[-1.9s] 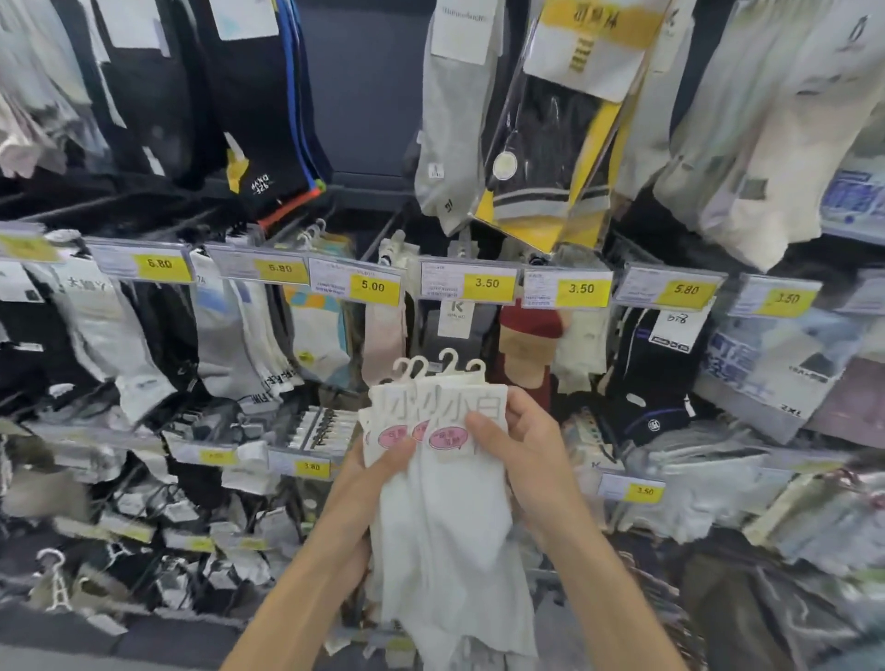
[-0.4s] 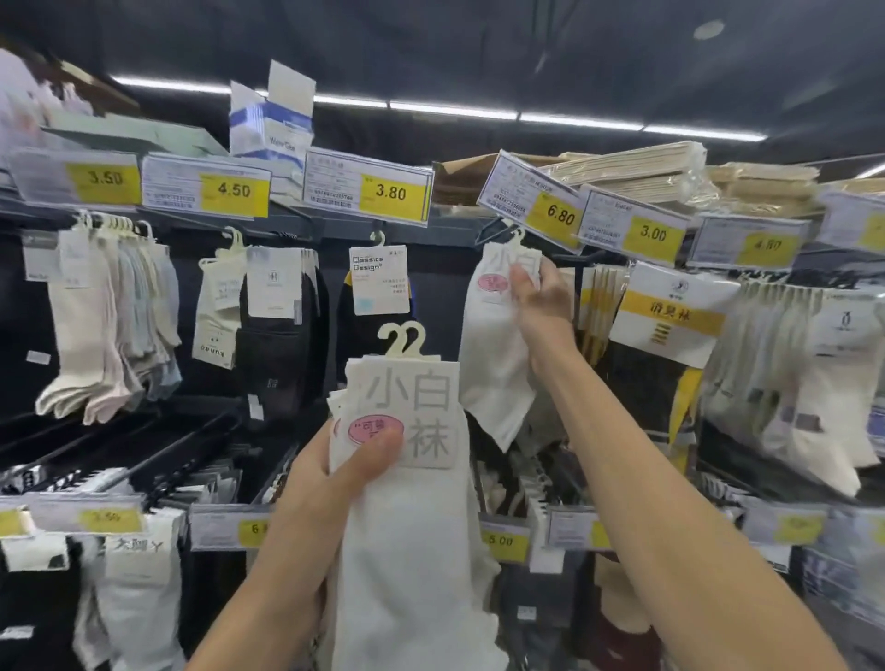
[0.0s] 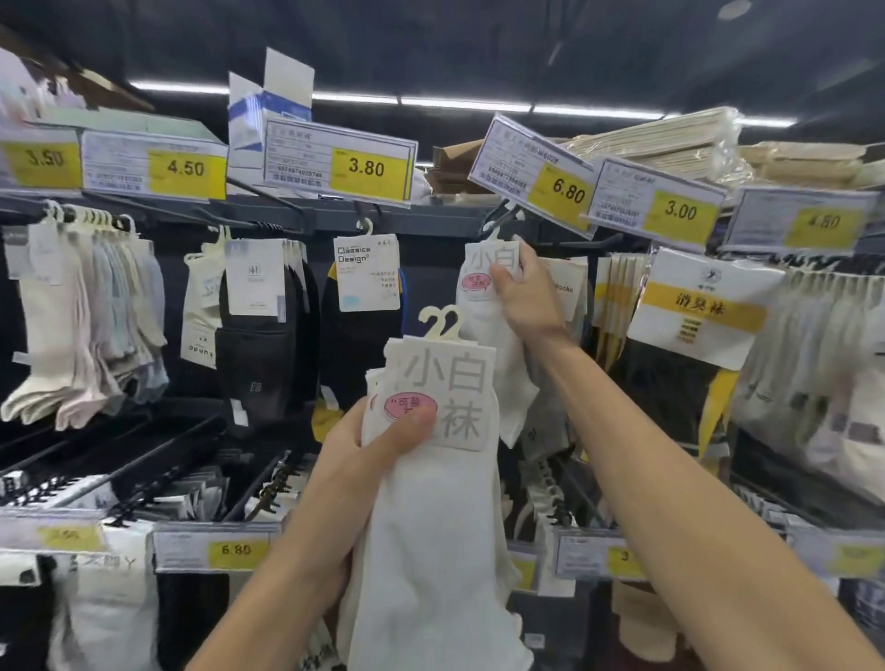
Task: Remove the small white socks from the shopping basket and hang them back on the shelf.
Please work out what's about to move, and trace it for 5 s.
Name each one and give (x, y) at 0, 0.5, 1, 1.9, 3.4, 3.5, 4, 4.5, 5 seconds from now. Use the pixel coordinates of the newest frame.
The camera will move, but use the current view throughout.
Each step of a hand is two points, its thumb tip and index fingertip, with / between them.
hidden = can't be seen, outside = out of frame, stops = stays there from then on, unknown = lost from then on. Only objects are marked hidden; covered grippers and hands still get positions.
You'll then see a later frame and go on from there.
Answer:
small white socks with pink sticker: (495, 325) (468, 305) (468, 305) hidden hidden hidden hidden hidden hidden
small white socks with pink sticker: (436, 519) (447, 499) (461, 507) (493, 338) (449, 327) (449, 327) hidden hidden hidden
small white socks with pink sticker: hidden hidden (399, 515) (418, 503) (515, 373) (509, 343) (488, 341) (486, 331) (486, 331)
beige Kunao socks bunch: hidden hidden hidden (489, 550) (449, 508) (442, 509) (410, 507) (389, 506) (393, 515)
left hand: (432, 419)/(438, 403) (447, 399)/(434, 387) (423, 392)/(427, 385) (404, 391)/(410, 378) (407, 410)/(397, 383) (403, 411)/(394, 383) (364, 410)/(355, 384) (359, 411)/(346, 389) (312, 410)/(349, 386)
right hand: (494, 268)/(501, 244) (441, 389)/(474, 345) (468, 393)/(479, 347) (493, 266)/(505, 229) (528, 265)/(539, 234) (515, 247)/(529, 216) (491, 289)/(522, 236) (365, 413)/(379, 368) (389, 422)/(412, 393)

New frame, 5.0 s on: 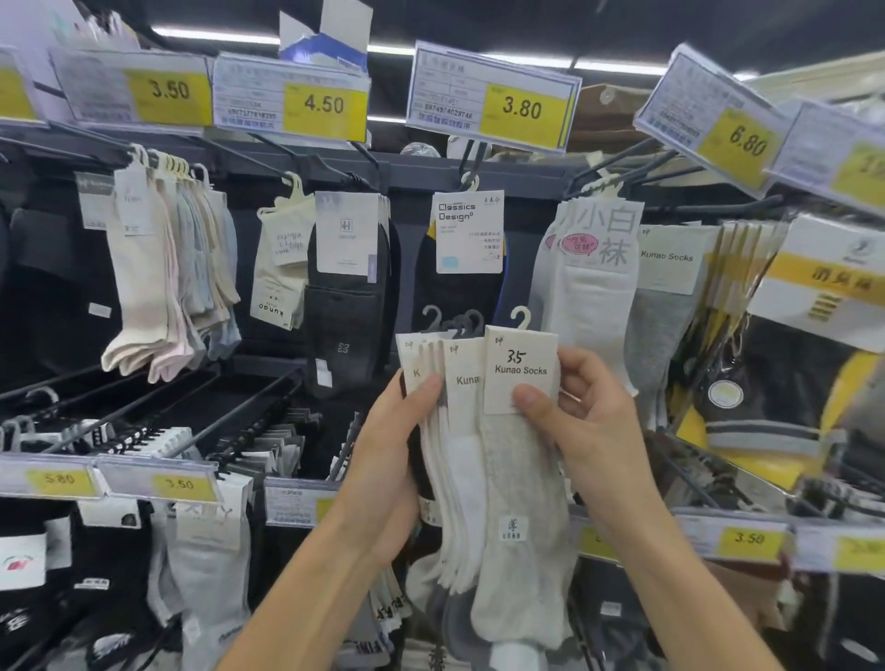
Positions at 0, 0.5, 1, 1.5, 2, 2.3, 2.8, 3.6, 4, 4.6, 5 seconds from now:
beige Kunao socks bunch: (523, 484) (569, 506) (746, 615) outside outside outside outside (838, 381) (747, 328) (780, 304) (780, 304)
white socks with gray heel: hidden hidden hidden hidden hidden hidden hidden (713, 498) (691, 483) (684, 479) (709, 469)
left hand: (440, 374)/(466, 351) (503, 395)/(522, 370) (657, 448)/(658, 413) outside/(795, 431) outside outside outside/(806, 414) (714, 380)/(652, 359) (682, 372)/(649, 357) (691, 375)/(644, 352) (650, 357)/(650, 347)
right hand: (514, 390)/(531, 361) (561, 403)/(589, 379) (711, 472)/(734, 459) outside outside outside outside/(884, 429) (772, 287)/(782, 266) (721, 260)/(733, 235) (744, 320)/(770, 260) (706, 370)/(725, 334)

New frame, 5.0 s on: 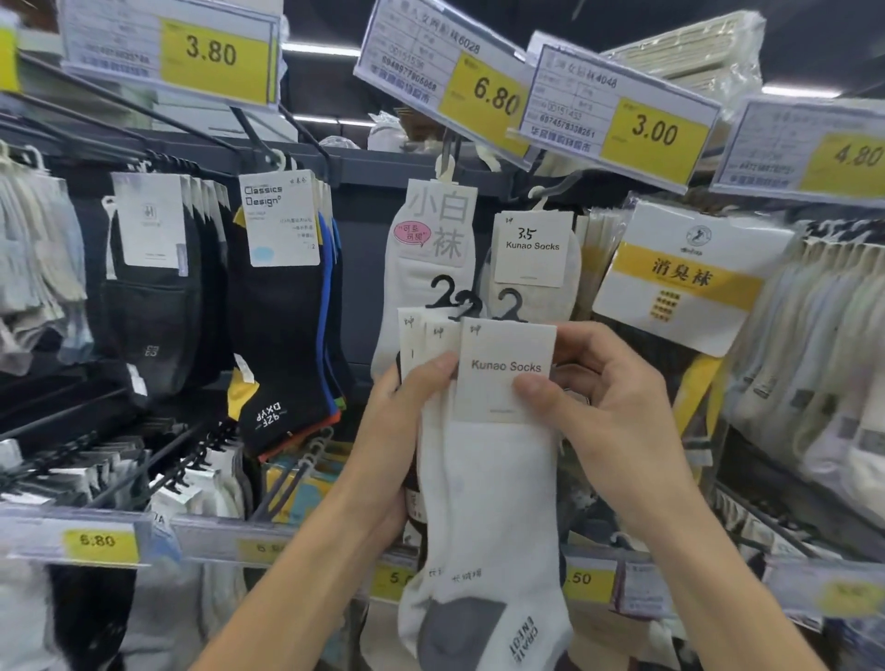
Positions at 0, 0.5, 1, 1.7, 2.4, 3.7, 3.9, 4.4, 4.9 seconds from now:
white socks with gray heel: (501, 498) (570, 470) (559, 341) (534, 292) (534, 292) hidden hidden hidden hidden
white Kunao socks marked 3.5: hidden (460, 490) (453, 497) (491, 498) (575, 397) (520, 246) (520, 246) (520, 246) hidden
black Kunao ankle socks: hidden hidden hidden (419, 457) (452, 484) (534, 445) (558, 447) (503, 379) (528, 364)
left hand: (453, 363)/(475, 351) (441, 356)/(453, 345) (434, 363)/(452, 354) (438, 350)/(483, 343) (437, 353)/(453, 340) (522, 360)/(528, 319) (534, 366)/(536, 325) (509, 363)/(495, 316) (594, 520)/(577, 411)
right hand: (512, 378)/(527, 336) (611, 352)/(613, 312) (578, 245)/(591, 207) (510, 374)/(525, 338) (590, 269)/(606, 230) (594, 272)/(604, 226) (628, 253)/(627, 224) (568, 261)/(579, 212) (630, 535)/(640, 480)

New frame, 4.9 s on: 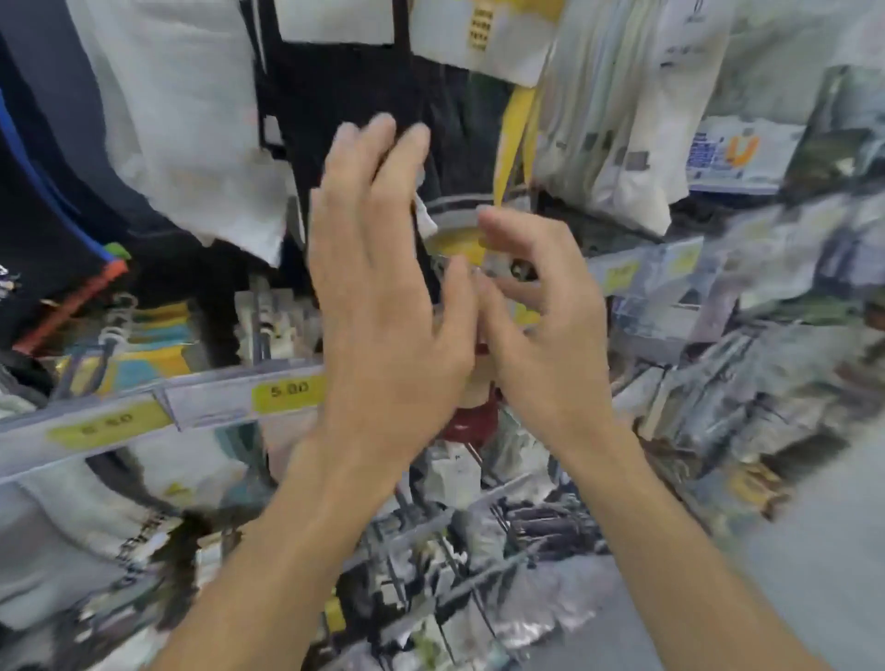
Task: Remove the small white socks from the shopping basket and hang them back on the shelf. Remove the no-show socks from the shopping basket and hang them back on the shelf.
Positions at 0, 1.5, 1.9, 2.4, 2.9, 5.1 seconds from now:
left hand: (451, 260)/(415, 150) outside outside outside outside unknown
right hand: (482, 269)/(483, 217) outside outside outside outside unknown

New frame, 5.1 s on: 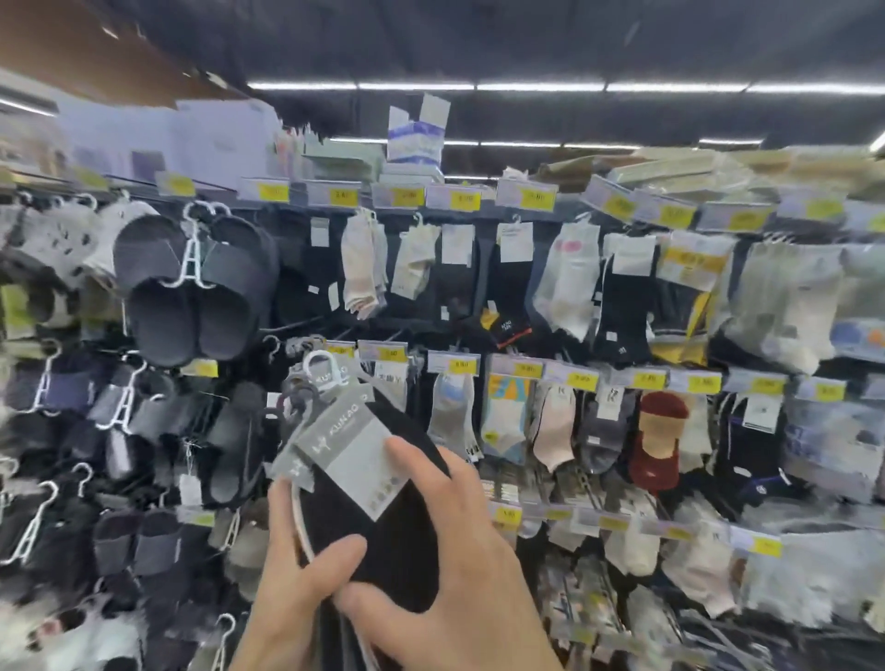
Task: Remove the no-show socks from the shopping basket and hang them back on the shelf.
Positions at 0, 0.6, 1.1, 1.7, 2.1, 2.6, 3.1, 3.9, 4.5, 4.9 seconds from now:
cream socks: hidden (319, 383) (309, 310) (293, 316) (309, 299) (396, 268) (405, 247) (364, 242) stops
black no-show socks: (387, 519) (250, 400) (230, 367) (285, 370) (298, 329) (337, 327) (308, 320) (297, 312) (285, 312) (295, 308)
white and gray no-show socks: hidden hidden hidden hidden hidden hidden hidden (283, 325) (260, 320) (258, 313)
stack of no-show socks: (315, 533) (282, 354) (261, 332) (263, 369) (295, 300) (305, 342) (280, 334) (282, 335) (254, 332) (239, 333)
left hand: (365, 524)/(300, 444) (219, 360)/(239, 369) (204, 335)/(219, 325) (273, 332)/(280, 314) (324, 302)/(293, 279) (319, 297)/(317, 283) (298, 306)/(295, 298) (287, 305)/(301, 292) (263, 290)/(269, 282) (247, 297)/(247, 282)
right hand: (328, 619)/(377, 448) (307, 370)/(321, 341) (315, 301)/(321, 300) (306, 307)/(317, 290) (307, 284)/(322, 286) (418, 245)/(416, 236) (420, 229)/(422, 219) (293, 301)/(309, 278) (294, 299)/(295, 278) (302, 281)/(308, 271)

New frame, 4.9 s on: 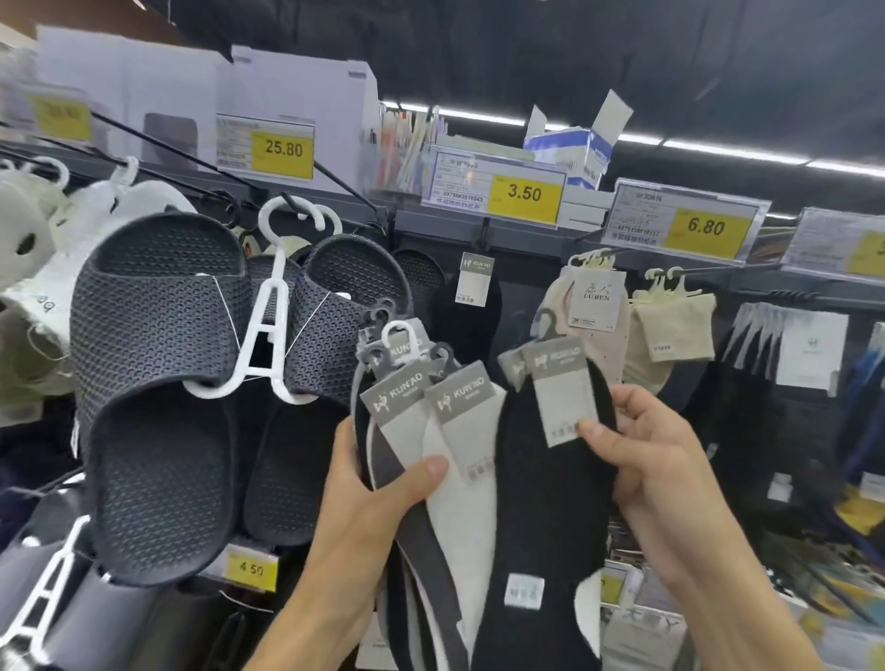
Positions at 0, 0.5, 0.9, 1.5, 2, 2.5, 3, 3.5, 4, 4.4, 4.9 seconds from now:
black no-show socks: (550, 505) (522, 351) (486, 336) (477, 319) (477, 319) (477, 319) (477, 319) hidden hidden hidden hidden
white and gray no-show socks: (459, 519) (461, 550) (467, 553) (482, 535) (526, 517) (542, 472) (497, 356) (479, 341) (466, 307) stops
stack of no-show socks: (394, 567) (353, 608) (361, 603) (378, 585) (421, 542) (429, 496) (404, 523) (425, 525) (452, 511) (475, 504) (475, 496)
left hand: (445, 479)/(407, 408) (404, 480)/(375, 400) (416, 488)/(389, 418) (434, 466)/(400, 411) (440, 424)/(440, 410) (407, 419)/(385, 389) (344, 440)/(332, 417) (382, 442)/(361, 412) (411, 423)/(397, 400) (420, 416)/(420, 405) (426, 423)/(413, 410)
right hand: (569, 430)/(569, 400) (546, 297)/(558, 269) (507, 293)/(522, 259) (454, 458)/(454, 397) (499, 439)/(505, 376) (551, 381)/(548, 337) (513, 281)/(520, 247) (496, 298)/(514, 256) (454, 440)/(465, 375) (487, 438)/(486, 372) (491, 425)/(496, 377)

